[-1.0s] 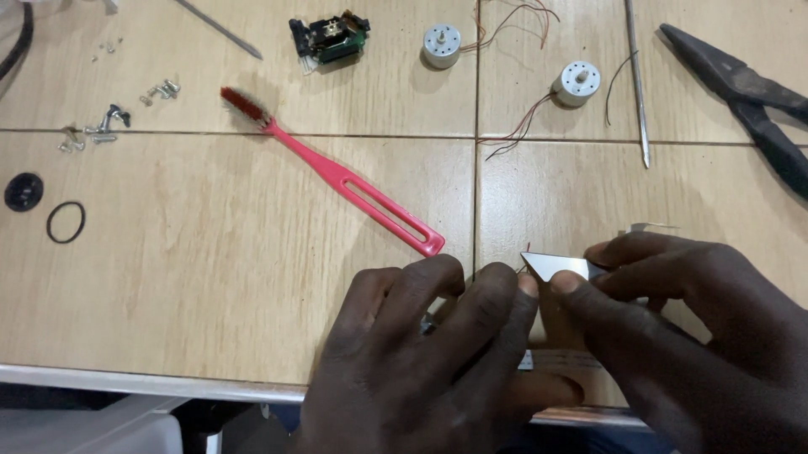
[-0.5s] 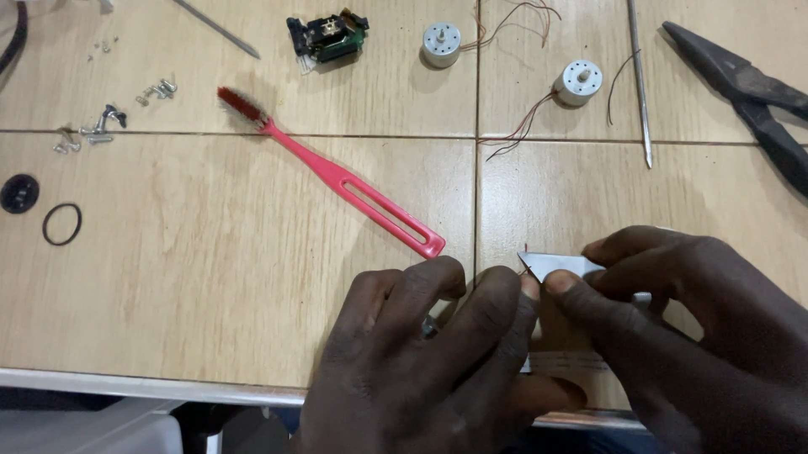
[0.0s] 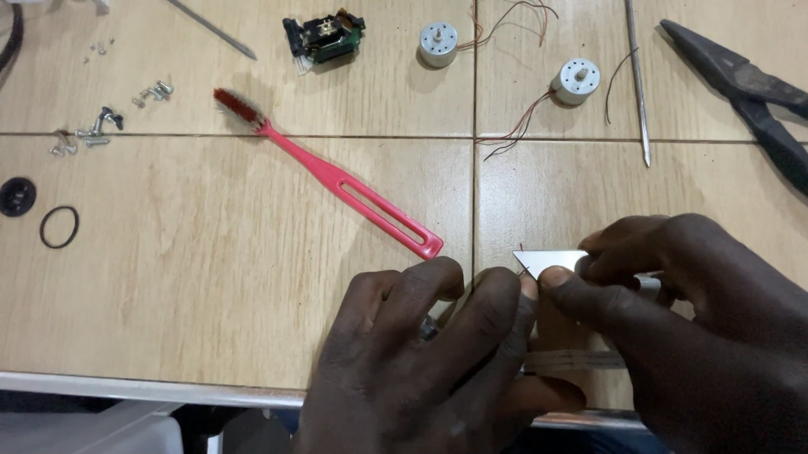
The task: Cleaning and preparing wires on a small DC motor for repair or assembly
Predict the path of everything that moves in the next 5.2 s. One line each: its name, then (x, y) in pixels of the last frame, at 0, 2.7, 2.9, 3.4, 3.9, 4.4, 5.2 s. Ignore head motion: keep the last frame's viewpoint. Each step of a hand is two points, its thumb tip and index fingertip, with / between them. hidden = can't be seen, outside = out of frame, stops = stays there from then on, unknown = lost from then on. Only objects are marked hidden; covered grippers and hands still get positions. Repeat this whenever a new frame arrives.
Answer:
metal utility knife blade: (555, 260) hidden hidden hidden (577, 240) outside (747, 269)
small motor with green circuit board, wires and white ribbon cable: (530, 361) (525, 358) (527, 360) (539, 355) (516, 363) (553, 399) (561, 398)
left hand: (531, 337)/(526, 284) (588, 373)/(520, 295) (559, 351)/(520, 301) (539, 336)/(537, 290) (510, 392)/(525, 300) (570, 313)/(542, 286) (586, 329)/(523, 255)

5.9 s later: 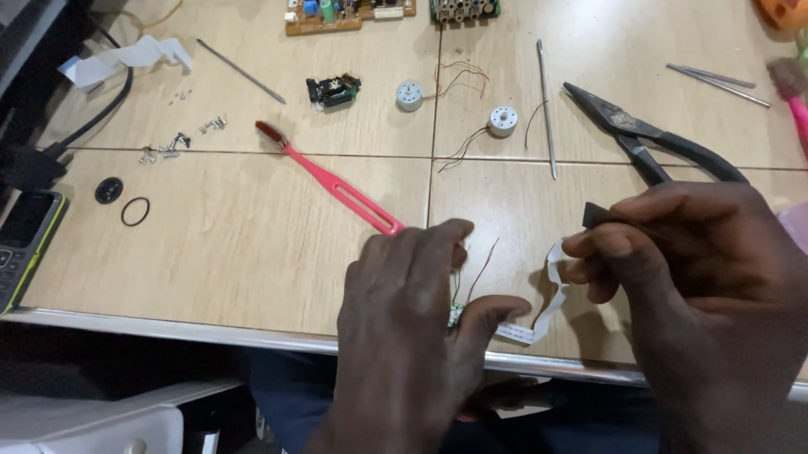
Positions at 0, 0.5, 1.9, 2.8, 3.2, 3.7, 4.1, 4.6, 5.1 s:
metal utility knife blade: (603, 216) (616, 221) (558, 273) (548, 258) (540, 245) (554, 242) (540, 247) (541, 240) (539, 233)
small motor with green circuit board, wires and white ribbon cable: (501, 329) (492, 343) (493, 350) (483, 342) (468, 322) (465, 320) (464, 320) (464, 313) (451, 308)
left hand: (528, 300)/(469, 234) (507, 311)/(468, 244) (513, 283)/(540, 248) (506, 272)/(533, 242) (497, 257)/(526, 226) (488, 253)/(517, 225) (489, 247)/(519, 226) (496, 244)/(519, 217) (480, 241)/(506, 213)
right hand: (606, 216)/(633, 213) (604, 219)/(628, 214) (572, 261)/(559, 269) (565, 245)/(548, 261) (558, 232)/(544, 247) (577, 231)/(564, 237) (561, 233)/(546, 249) (564, 222)/(547, 239) (563, 216)/(544, 228)

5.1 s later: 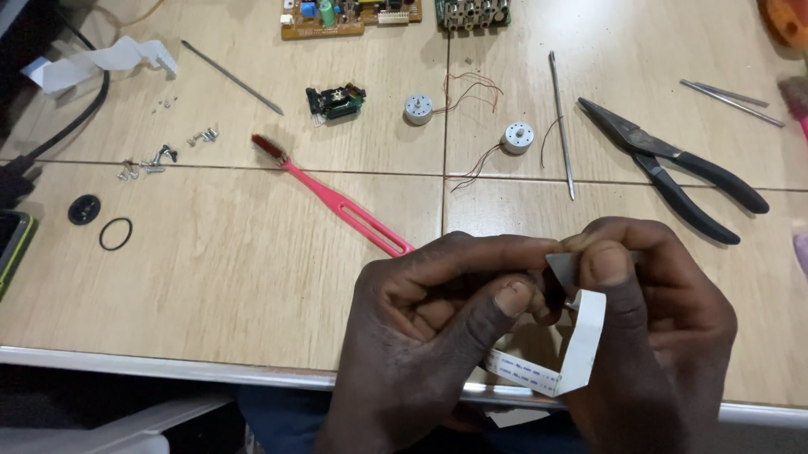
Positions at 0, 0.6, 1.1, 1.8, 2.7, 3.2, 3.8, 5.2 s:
metal utility knife blade: (573, 266) (564, 274) (558, 268) (561, 275) (552, 269) (581, 251) (556, 273) (560, 270)
small motor with green circuit board, wires and white ribbon cable: (495, 362) (480, 361) (482, 364) (477, 359) (473, 360) (479, 365) (471, 356) (475, 354)
left hand: (528, 288)/(551, 253) (513, 289)/(537, 257) (517, 288)/(536, 253) (507, 285)/(535, 258) (507, 286)/(530, 255) (507, 294)/(535, 261) (505, 284)/(521, 258) (500, 280)/(515, 252)
right hand: (602, 250)/(576, 259) (593, 260)/(566, 276) (587, 253)/(564, 270) (588, 260)/(570, 270) (578, 254)/(553, 266) (613, 235)/(583, 253) (585, 255)/(560, 267) (592, 255)/(564, 262)

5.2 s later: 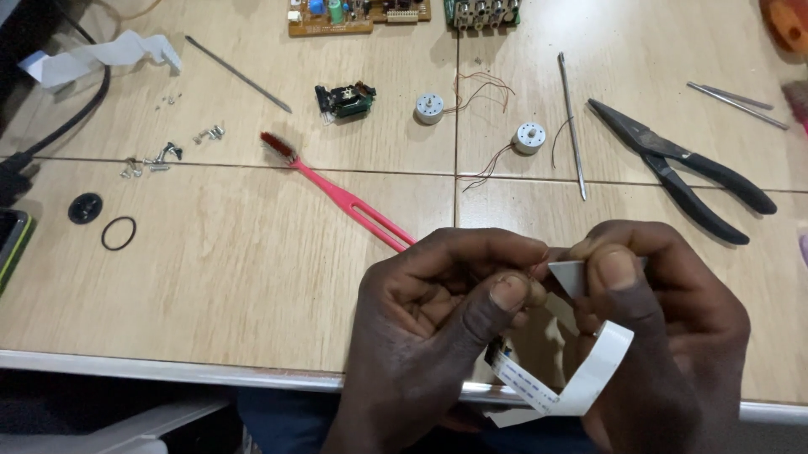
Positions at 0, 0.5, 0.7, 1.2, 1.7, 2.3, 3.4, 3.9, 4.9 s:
right hand: (612, 258)/(580, 264) (592, 253)/(571, 268) (594, 252)/(569, 264) (601, 248)/(569, 257) (599, 257)/(570, 272) (596, 255)/(568, 270) (607, 250)/(575, 260) (616, 256)/(583, 268) (602, 246)/(589, 248)

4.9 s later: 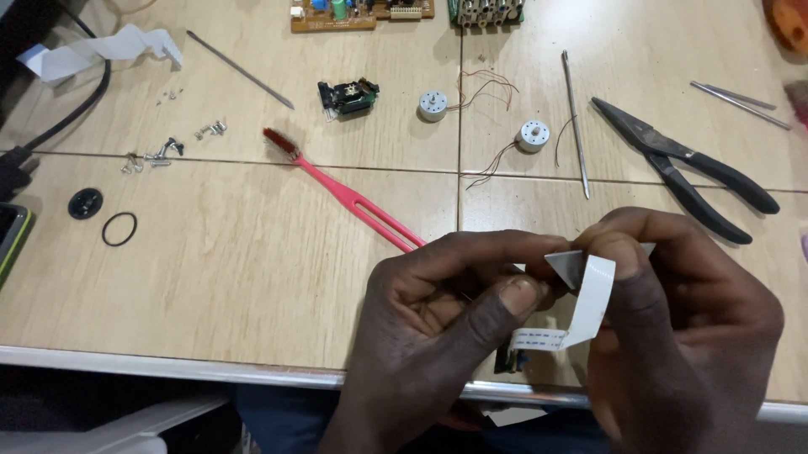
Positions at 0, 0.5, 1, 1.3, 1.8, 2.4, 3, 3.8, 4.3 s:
metal utility knife blade: (574, 262) (571, 259) (578, 252) (608, 254) (692, 252) hidden hidden (598, 278) (559, 266)
small motor with green circuit board, wires and white ribbon cable: (513, 348) (510, 347) (510, 347) (511, 348) (527, 346) (539, 331) (568, 333) (551, 327) (534, 323)
left hand: (532, 289)/(552, 246) (532, 292)/(551, 246) (530, 292)/(548, 236) (527, 283)/(530, 248) (544, 286)/(527, 252) (590, 308)/(592, 239) (542, 317)/(521, 271) (557, 277)/(555, 257) (538, 275)/(555, 255)
right hand: (607, 242)/(594, 244) (607, 239)/(584, 246) (618, 237)/(588, 246) (637, 240)/(615, 246) (743, 220)/(688, 233) (780, 273)/(765, 285) outside/(773, 297) (593, 289)/(581, 286) (577, 263)/(562, 285)

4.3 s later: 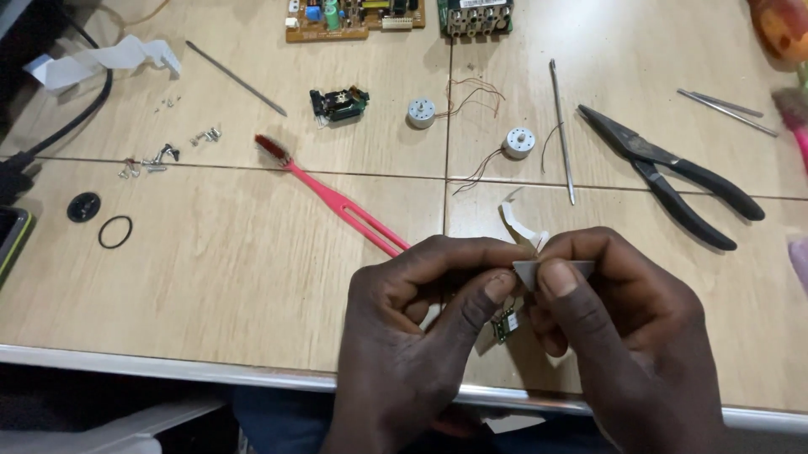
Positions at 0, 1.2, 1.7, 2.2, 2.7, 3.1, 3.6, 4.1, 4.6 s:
metal utility knife blade: (535, 270) (527, 260) (532, 259) (567, 262) (538, 270) (539, 264) (544, 263) (569, 275) (551, 278)
small motor with green circuit board, wires and white ribbon cable: (505, 325) (485, 326) (497, 321) (516, 319) (511, 324) (513, 323) (513, 321) (521, 326) (525, 338)
left hand: (509, 277)/(527, 258) (508, 276)/(520, 250) (507, 275)/(521, 247) (511, 272)/(517, 248) (514, 279)/(531, 253) (515, 281)/(534, 251) (511, 279)/(534, 250) (515, 278)/(530, 258) (528, 287)/(545, 259)
right hand: (551, 266)/(539, 288) (543, 252)/(532, 270) (548, 249)/(540, 260) (588, 253)/(575, 261) (556, 264)/(547, 277) (560, 256)/(549, 263) (567, 254)/(555, 261) (593, 262)/(578, 272) (571, 271)/(557, 281)

